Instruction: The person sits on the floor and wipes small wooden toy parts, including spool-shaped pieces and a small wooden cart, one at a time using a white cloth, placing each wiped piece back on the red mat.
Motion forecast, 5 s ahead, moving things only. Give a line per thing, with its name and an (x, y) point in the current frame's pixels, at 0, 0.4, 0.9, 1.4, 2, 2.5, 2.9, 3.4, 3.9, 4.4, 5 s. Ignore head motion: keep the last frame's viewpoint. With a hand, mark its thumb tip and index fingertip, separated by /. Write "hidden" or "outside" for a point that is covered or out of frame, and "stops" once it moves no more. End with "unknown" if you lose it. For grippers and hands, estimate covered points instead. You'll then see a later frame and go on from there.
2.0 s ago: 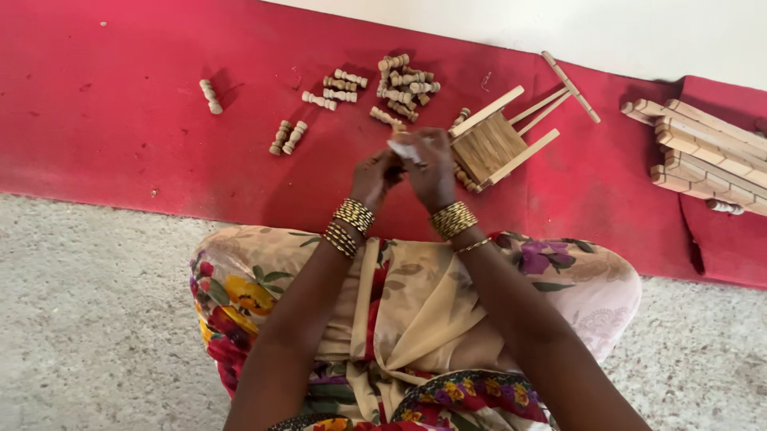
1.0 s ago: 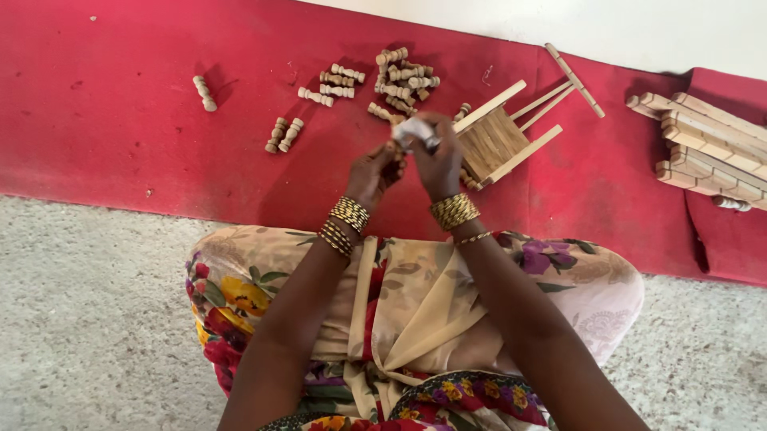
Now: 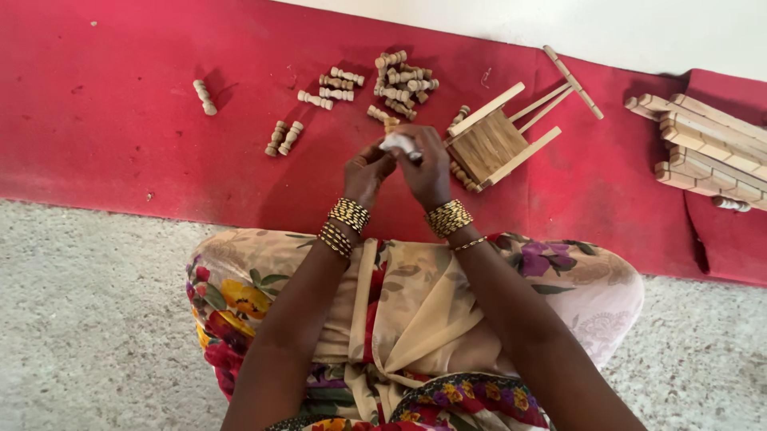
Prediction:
white cloth: (400, 145) (406, 141) (402, 147) (410, 135) (405, 137) (400, 141) (413, 127) (410, 138) (416, 132) (418, 138) (410, 125)
brown wooden spindle: (391, 135) (396, 136) (394, 138) (396, 145) (390, 139) (385, 135) (399, 156) (394, 139) (401, 153) (400, 139) (398, 148)
left hand: (391, 152)/(389, 137) (399, 154)/(400, 145) (396, 153)/(384, 135) (386, 148)/(392, 146) (394, 153)/(401, 148) (383, 147)/(391, 139) (389, 150)/(400, 150) (402, 152)/(407, 141) (394, 154)/(401, 147) (395, 153)/(399, 143) (388, 147)/(399, 152)
right hand: (396, 148)/(403, 131) (403, 144)/(409, 127) (396, 152)/(401, 136) (404, 136)/(413, 118) (399, 137)/(408, 120) (395, 146)/(400, 129) (409, 129)/(415, 111) (404, 139)/(409, 123) (410, 135)/(412, 121) (396, 140)/(413, 128) (403, 131)/(409, 113)

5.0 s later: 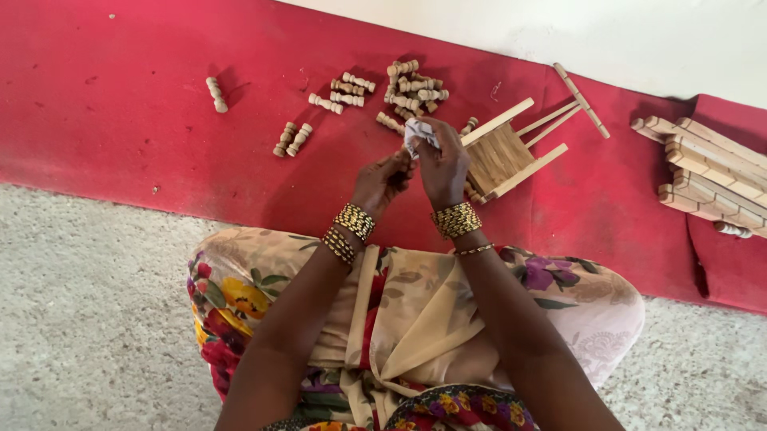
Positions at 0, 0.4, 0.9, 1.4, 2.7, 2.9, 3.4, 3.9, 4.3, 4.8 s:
white cloth: (419, 134) (399, 148) (402, 154) (410, 147) (415, 145) (423, 137) (405, 158) (422, 138) (397, 156) (392, 160)
brown wooden spindle: (406, 156) (396, 140) (396, 144) (398, 143) (392, 145) (388, 143) (392, 145) (403, 156) (393, 145) (387, 146)
left hand: (396, 154)/(407, 159) (380, 153)/(393, 151) (383, 150)/(398, 147) (388, 155)/(398, 158) (394, 156)/(397, 145) (396, 154)/(393, 147) (391, 154)/(400, 148) (395, 156)/(407, 152) (387, 154)/(399, 147) (382, 154)/(394, 141)
right hand: (413, 139)/(419, 122) (386, 164)/(389, 149) (403, 157)/(403, 140) (408, 150)/(407, 133) (410, 149)/(415, 134) (411, 145)/(420, 125) (410, 159)/(400, 141) (416, 142)/(411, 128) (410, 162)/(397, 147) (401, 164)/(389, 156)

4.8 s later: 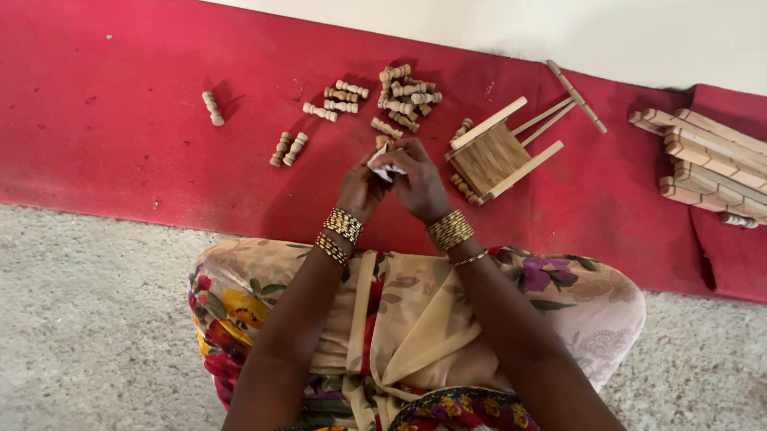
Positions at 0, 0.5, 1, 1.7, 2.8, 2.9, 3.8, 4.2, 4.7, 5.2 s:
white cloth: (383, 166) (406, 157) (395, 166) (421, 124) (300, 153) (319, 150) (386, 173) (403, 164) (418, 160) (400, 165)
brown wooden spindle: (382, 151) (387, 154) (392, 157) (407, 122) (416, 118) stops
pale wooden spindle: (295, 148) (295, 148) (295, 148) (295, 148) (293, 158) (302, 153) (321, 148) (386, 162) (399, 167) (393, 174)
left hand: (376, 160)/(388, 146) (392, 167)/(391, 151) (385, 159)/(393, 154) (380, 151)/(382, 139) (289, 160)/(298, 153) (290, 160)/(300, 153) (320, 144)/(311, 141) (392, 172)/(401, 170) (393, 177)/(404, 174) (398, 175)/(389, 179)
right hand: (394, 170)/(381, 162) (406, 156)/(400, 143) (396, 166)/(393, 152) (410, 123)/(417, 101) (290, 152)/(286, 144) (305, 153)/(304, 142) (373, 165)/(374, 164) (391, 161)/(391, 150) (412, 157)/(410, 149) (403, 162)/(401, 151)

